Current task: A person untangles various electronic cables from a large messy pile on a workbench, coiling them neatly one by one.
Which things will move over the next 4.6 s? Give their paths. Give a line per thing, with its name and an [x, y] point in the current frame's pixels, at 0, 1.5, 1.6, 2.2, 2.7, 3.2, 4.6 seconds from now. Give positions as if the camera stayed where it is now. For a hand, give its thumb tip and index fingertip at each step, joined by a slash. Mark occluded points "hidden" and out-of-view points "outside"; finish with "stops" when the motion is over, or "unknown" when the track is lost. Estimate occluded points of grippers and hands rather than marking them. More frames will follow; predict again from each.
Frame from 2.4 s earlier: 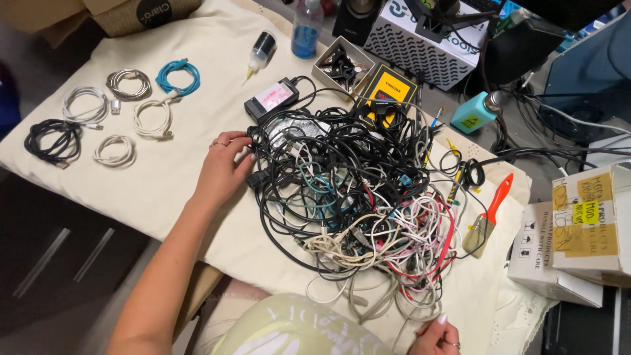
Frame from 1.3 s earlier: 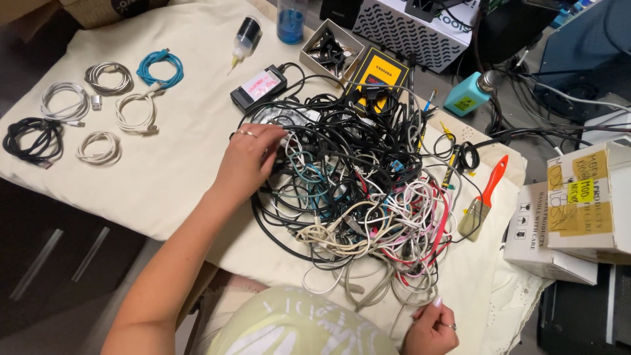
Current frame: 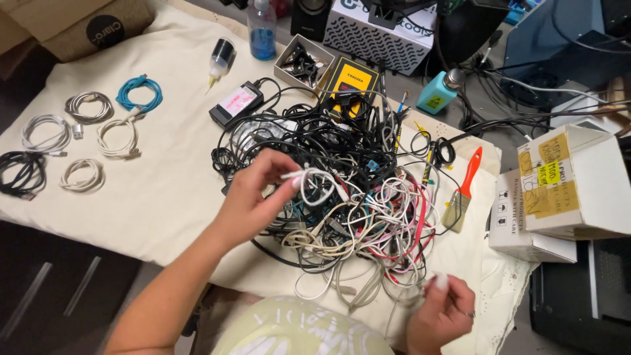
short white USB cable: [315, 185] [350, 234] [354, 233] [349, 233] [347, 238] [345, 236] [353, 226]
left hand: [299, 181]/[296, 174] [340, 232]/[335, 223] [341, 233]/[337, 228] [334, 224]/[327, 230] [344, 234]/[343, 238] [351, 238]/[340, 233] [343, 225]/[342, 220]
right hand: [443, 279]/[443, 278] [364, 238]/[369, 239] [369, 233]/[375, 240] [363, 232]/[372, 237] [355, 244]/[357, 236] [364, 243]/[359, 238] [362, 228]/[379, 225]

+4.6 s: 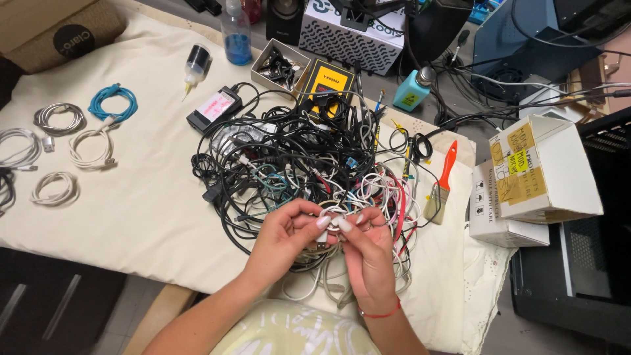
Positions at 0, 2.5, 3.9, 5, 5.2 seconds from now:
short white USB cable: [332, 223] [70, 85] [80, 83] stops
left hand: [325, 223]/[324, 218] [65, 91]/[63, 85] [278, 227]/[281, 176] [257, 227]/[254, 213] [255, 225]/[254, 212]
right hand: [343, 225]/[360, 221] [436, 228]/[439, 226] [410, 261]/[414, 255] [387, 202]/[381, 189] [403, 213]/[400, 192]

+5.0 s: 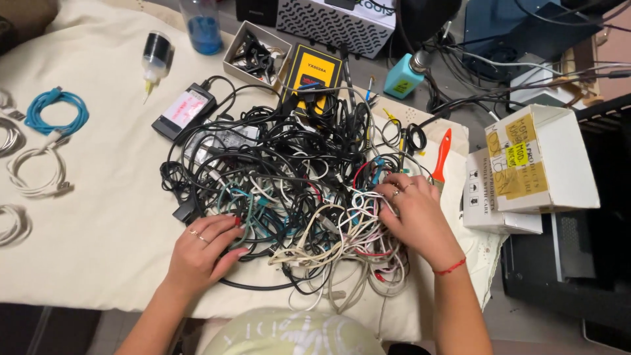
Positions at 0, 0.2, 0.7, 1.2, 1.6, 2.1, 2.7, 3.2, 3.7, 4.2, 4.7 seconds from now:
tangled pile of cables: [296, 192] [296, 190] [302, 192] [300, 193] [297, 192] [296, 192] [299, 192] [305, 196] stops
left hand: [246, 248]/[241, 232] [244, 246]/[241, 231] [241, 241]/[240, 232] [240, 234]/[234, 231] [238, 231]/[233, 230] [237, 229]/[232, 231] [236, 229]/[232, 231] [317, 207]/[330, 182] [324, 210]/[330, 162] [311, 187]/[320, 171] [306, 169]/[303, 165]
right hand: [384, 207]/[376, 192] [400, 217]/[395, 193] [408, 236]/[416, 230] [400, 167]/[402, 160] [340, 157]/[353, 131] [360, 141]/[366, 135] [357, 140]/[359, 135] [333, 174]/[340, 171] [320, 186]/[317, 180] [326, 181]/[321, 173] [328, 179]/[328, 167]

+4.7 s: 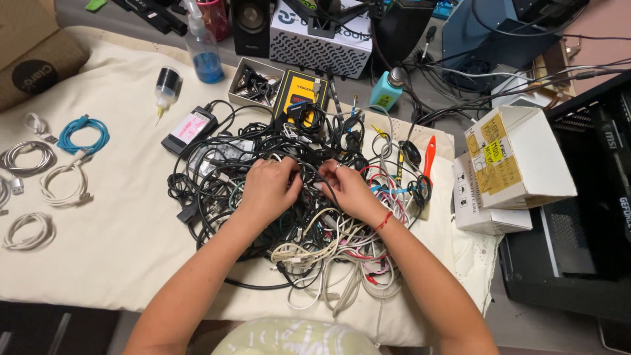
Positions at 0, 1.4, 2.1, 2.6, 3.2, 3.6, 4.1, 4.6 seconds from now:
thin black USB cable: hidden [313, 167] [303, 168] [309, 167] [304, 167] [307, 164] [302, 162] [322, 154]
left hand: [298, 176]/[295, 173] [301, 164]/[305, 172] [283, 158]/[289, 166] [302, 173]/[298, 182] [299, 168]/[298, 167] [285, 166]/[286, 174] [267, 165]/[259, 156] [304, 157]/[310, 159]
right hand: [320, 186]/[320, 176] [323, 167]/[325, 156] [315, 183]/[311, 178] [315, 165]/[317, 158] [307, 169]/[309, 174] [327, 151]/[325, 153] [331, 155]/[330, 160] [347, 150]/[339, 150]

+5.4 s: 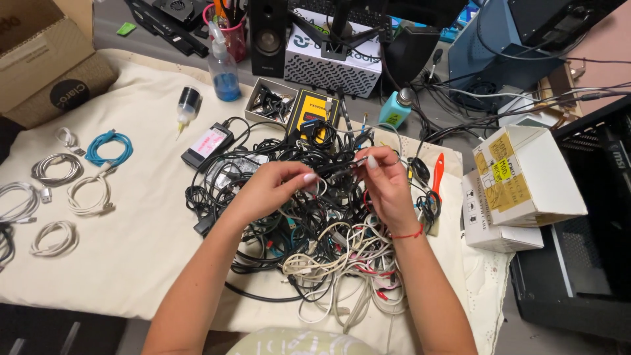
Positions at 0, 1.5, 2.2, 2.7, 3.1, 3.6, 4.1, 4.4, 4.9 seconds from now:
thin black USB cable: [337, 171] [334, 192] [341, 191] [304, 214] [360, 239] [359, 269] [347, 257] [378, 249] [360, 214]
left hand: [313, 175]/[320, 178] [322, 161]/[334, 170] [302, 166]/[310, 135] [151, 138]/[165, 124] [233, 206]/[244, 207] [294, 255]/[307, 248] [335, 273]/[359, 247] [362, 269]/[365, 274] [354, 204]/[375, 195]
right hand: [370, 158]/[366, 160] [345, 210]/[350, 207] [371, 206]/[381, 187] [430, 236]/[423, 231] [510, 258]/[522, 251] [442, 263]/[459, 261] [358, 257]/[364, 231] [393, 240]/[383, 214] [354, 240]/[353, 219]

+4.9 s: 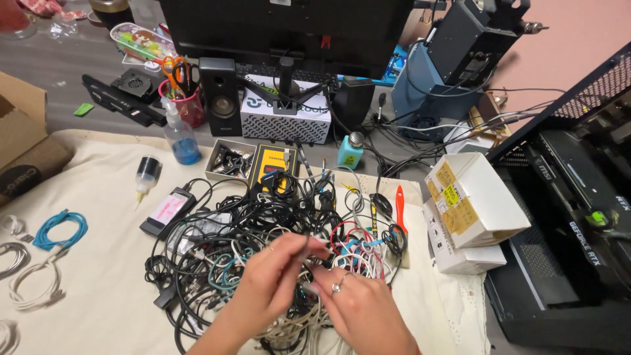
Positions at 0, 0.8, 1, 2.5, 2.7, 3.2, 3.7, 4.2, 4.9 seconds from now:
thin black USB cable: [314, 264] [366, 309] [339, 290] [321, 252] [316, 249] [331, 243] [336, 244] [326, 231] [381, 257]
left hand: [301, 256]/[321, 245] [329, 310]/[329, 321] [328, 323]/[319, 324] [303, 267]/[311, 283] [301, 265]/[317, 271] [314, 255]/[335, 264] [324, 246]/[325, 240] [310, 231]/[312, 226] [294, 225]/[293, 222]
right hand: [316, 290]/[312, 268] [360, 305]/[367, 297] [354, 272]/[341, 281] [353, 244]/[347, 238] [342, 239]/[336, 237] [353, 235]/[349, 230] [347, 241]/[337, 232] [326, 253]/[324, 239] [374, 263]/[368, 243]

